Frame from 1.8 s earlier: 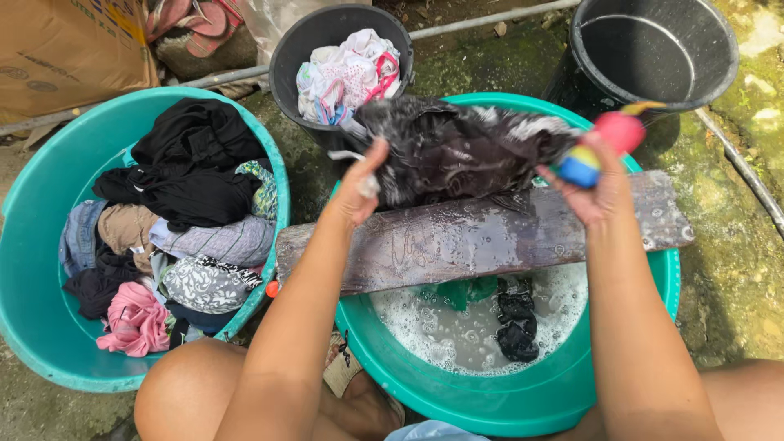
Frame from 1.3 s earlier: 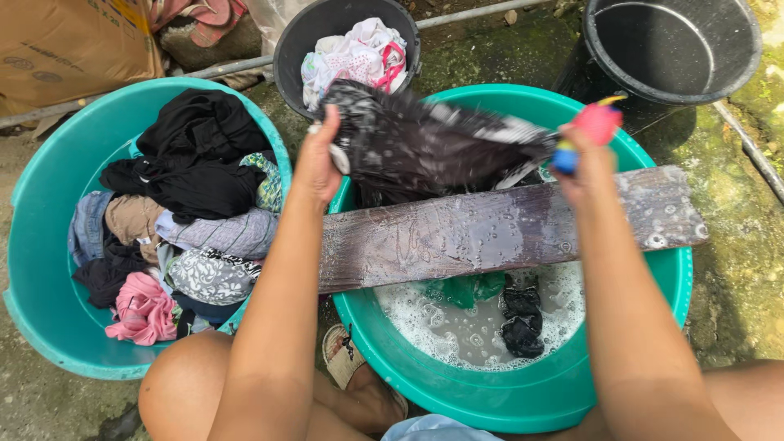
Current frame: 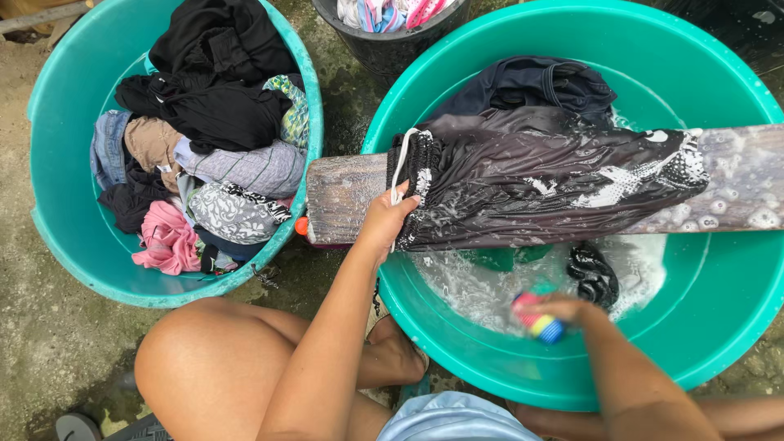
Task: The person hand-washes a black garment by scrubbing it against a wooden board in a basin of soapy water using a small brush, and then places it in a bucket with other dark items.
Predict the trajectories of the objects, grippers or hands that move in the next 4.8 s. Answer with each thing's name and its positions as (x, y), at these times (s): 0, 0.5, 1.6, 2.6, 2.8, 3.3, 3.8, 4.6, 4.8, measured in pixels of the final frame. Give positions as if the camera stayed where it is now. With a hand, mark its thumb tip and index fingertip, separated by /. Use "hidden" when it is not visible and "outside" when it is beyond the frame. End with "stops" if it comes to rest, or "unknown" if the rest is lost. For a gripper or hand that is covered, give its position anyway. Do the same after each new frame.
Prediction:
small red, yellow and blue scrub brush: (538, 318) (430, 197) (443, 117) (417, 220) (431, 164) (422, 224) (665, 169) (694, 210) (701, 182)
left hand: (419, 197)/(421, 184) (413, 200)/(409, 198) (413, 246)/(417, 235) (423, 241)/(404, 235) (423, 243)/(405, 237) (421, 240)/(404, 233) (411, 233)/(389, 231) (423, 156)/(417, 146) (400, 182)/(383, 175)
right hand: (520, 310)/(519, 313) (416, 204)/(425, 161) (431, 124)/(431, 81) (422, 215)/(408, 193) (427, 180)/(421, 160) (426, 222)/(419, 199) (651, 155)/(652, 152) (673, 200)/(682, 189) (667, 183)/(754, 155)

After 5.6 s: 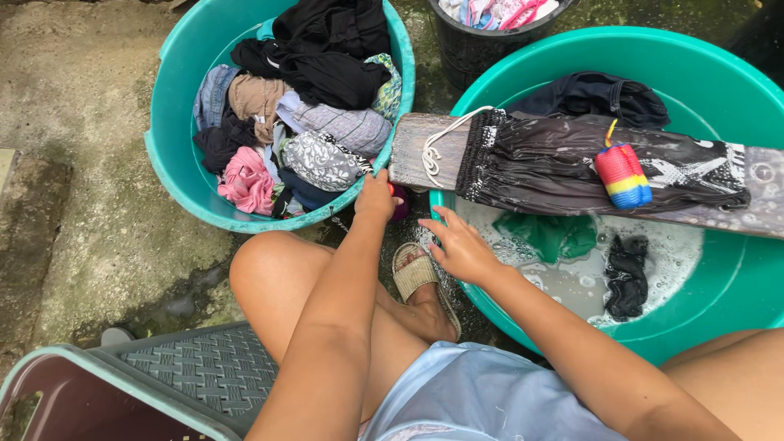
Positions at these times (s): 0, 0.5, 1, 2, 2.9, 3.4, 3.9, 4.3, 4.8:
purple bottle with orange cap: (398, 203) (408, 227) (671, 136) (780, 103) outside outside (661, 166) (511, 198) (380, 218)
left hand: (397, 201)/(383, 179) (425, 171)/(413, 169) (595, 76)/(576, 95) (597, 67)/(579, 72) (572, 79)/(556, 85) (580, 92)/(564, 95) (624, 90)/(616, 104) (546, 92)/(513, 112) (377, 186)/(364, 182)
right hand: (432, 248)/(421, 220) (445, 255)/(454, 201) (654, 159)/(701, 108) (770, 109)/(770, 71) outside (783, 171)/(771, 132) (624, 198)/(658, 143) (502, 196)/(482, 179) (412, 220)/(411, 198)

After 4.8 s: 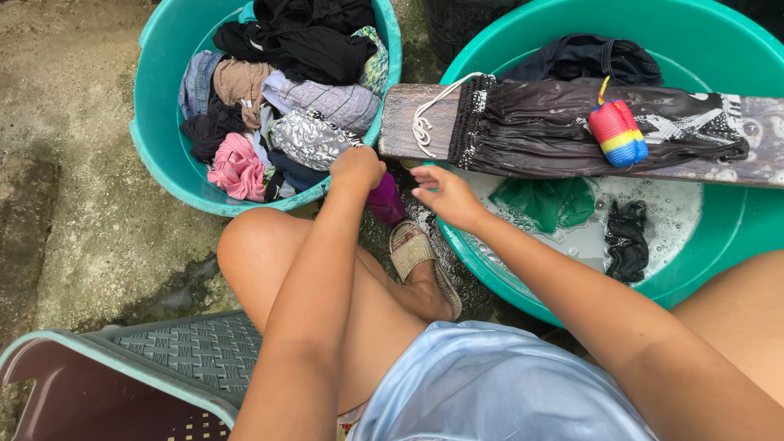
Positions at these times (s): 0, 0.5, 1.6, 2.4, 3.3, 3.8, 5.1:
black shorts with white print and drawstring: (582, 126) (582, 126) (595, 121) (581, 129) (587, 128) (589, 135) (615, 122)
small red, yellow and blue scrub brush: (617, 134) (617, 134) (502, 174) (669, 115) (516, 102) (469, 122) (558, 149)
purple bottle with orange cap: (383, 196) (402, 179) (387, 142) stops
wooden washing board: (594, 132) (594, 132) (594, 132) (594, 132) (601, 142) stops
left hand: (380, 165)/(366, 162) (389, 178)/(386, 170) (468, 126)/(475, 131) (464, 137)/(470, 144) (470, 146)/(480, 142) (461, 148)/(481, 148) (466, 134)/(463, 151)
right hand: (415, 195)/(414, 173) (526, 149)/(527, 126) (519, 178)/(485, 153) (653, 121)/(662, 96) (506, 99)/(520, 72) (460, 127)/(461, 104) (545, 152)/(555, 151)

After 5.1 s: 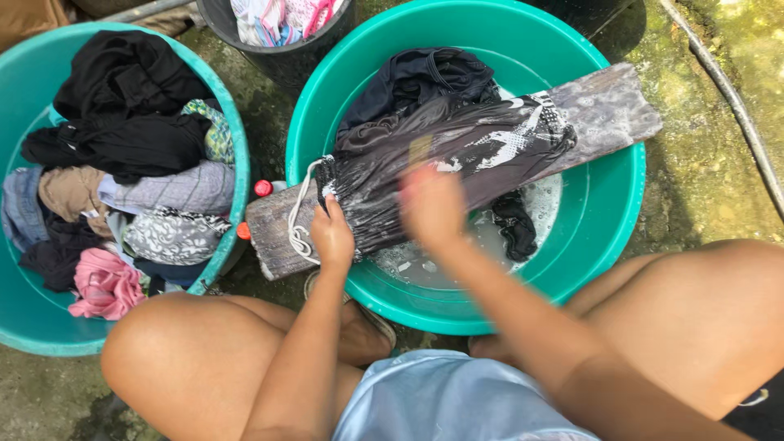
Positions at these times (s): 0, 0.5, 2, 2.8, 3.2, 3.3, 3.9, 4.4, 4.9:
black shorts with white print and drawstring: (451, 159) (454, 158) (444, 174) (439, 168) (441, 163) (438, 168) (434, 177) (413, 114) (465, 173)
small red, yellow and blue scrub brush: (419, 186) (419, 166) (549, 122) (362, 218) (410, 186) (365, 212) (488, 116) (594, 83) (360, 230)
left hand: (330, 197)/(337, 209) (335, 200)/(334, 211) (359, 194)/(368, 189) (348, 212)/(339, 212) (348, 212)/(337, 209) (349, 212)/(340, 208) (349, 212)/(342, 215) (252, 105)/(316, 97) (351, 194)/(376, 207)
right hand: (407, 196)/(415, 191) (407, 171)/(416, 165) (530, 122)/(562, 98) (390, 207)/(385, 193) (407, 191)/(403, 183) (377, 215)/(373, 202) (467, 128)/(474, 109) (606, 66)/(582, 62) (385, 227)/(377, 208)

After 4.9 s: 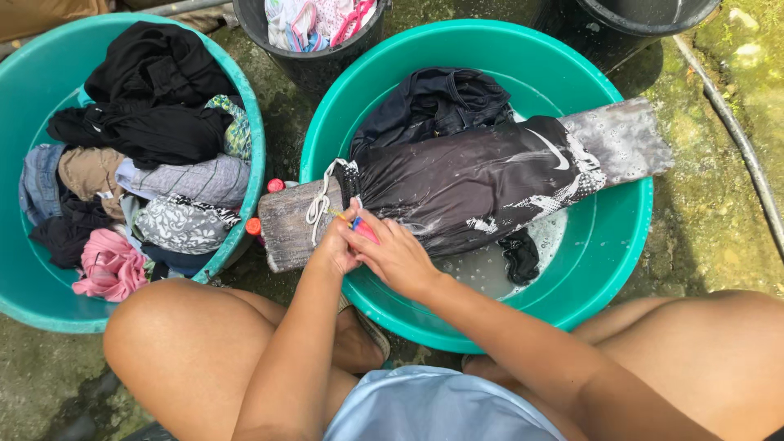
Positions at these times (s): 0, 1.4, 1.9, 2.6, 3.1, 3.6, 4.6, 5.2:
black shorts with white print and drawstring: (472, 184) (478, 179) (461, 175) (457, 181) (457, 184) (461, 176) (455, 179) (460, 174)
small red, yellow and blue scrub brush: (365, 232) (414, 198) (484, 185) (549, 109) (537, 136) (549, 153) (502, 134) (348, 148)
wooden washing board: (466, 185) (466, 185) (466, 185) (466, 185) (466, 185) (461, 171) stops
left hand: (357, 195)/(381, 211) (363, 198)/(366, 215) (367, 187)/(344, 177) (363, 188)/(354, 164) (365, 190)/(331, 166) (361, 178)/(362, 169) (342, 185)/(364, 179) (342, 185)/(355, 179)
right hand: (390, 231)/(383, 212) (429, 185)/(434, 170) (479, 185)/(491, 160) (520, 108)/(534, 97) (506, 142)/(513, 129) (513, 155)/(526, 130) (485, 144)/(482, 136) (337, 165)/(334, 143)

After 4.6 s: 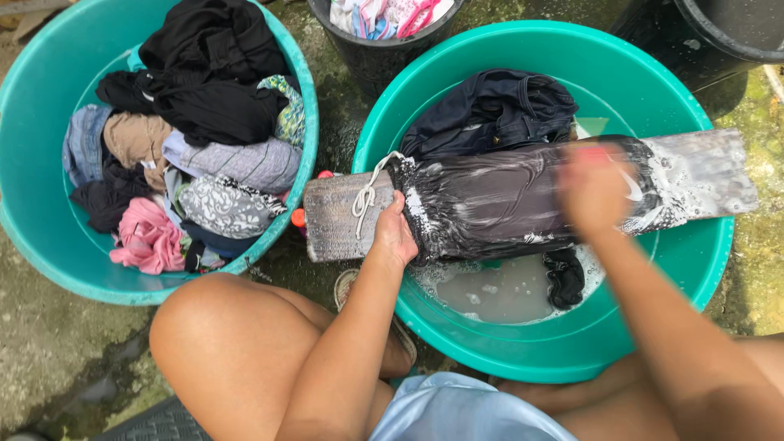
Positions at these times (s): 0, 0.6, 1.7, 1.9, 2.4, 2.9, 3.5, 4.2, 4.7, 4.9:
black shorts with white print and drawstring: (521, 202) (528, 198) (521, 205) (534, 196) (536, 195) (534, 192) (542, 192) (531, 197) (533, 189) (542, 195)
small red, yellow and blue scrub brush: (588, 165) (418, 154) (574, 170) (421, 217) (412, 198) (411, 186) (407, 167) (463, 172) (375, 140) (420, 212)
left hand: (399, 189)/(422, 186) (400, 190)/(412, 185) (407, 196)/(424, 200) (405, 195)/(427, 199) (398, 198)/(426, 199) (394, 199)/(418, 197) (401, 191)/(423, 193) (407, 206)/(418, 201) (412, 208)/(413, 192) (413, 210)/(425, 201)
right hand: (566, 172)/(564, 164) (403, 170)/(404, 146) (540, 182)/(583, 152) (437, 226)/(437, 209) (399, 202)/(400, 180) (387, 192)/(390, 169) (393, 179)/(398, 159) (446, 186)/(440, 163) (362, 159)/(360, 139) (399, 211)/(400, 189)

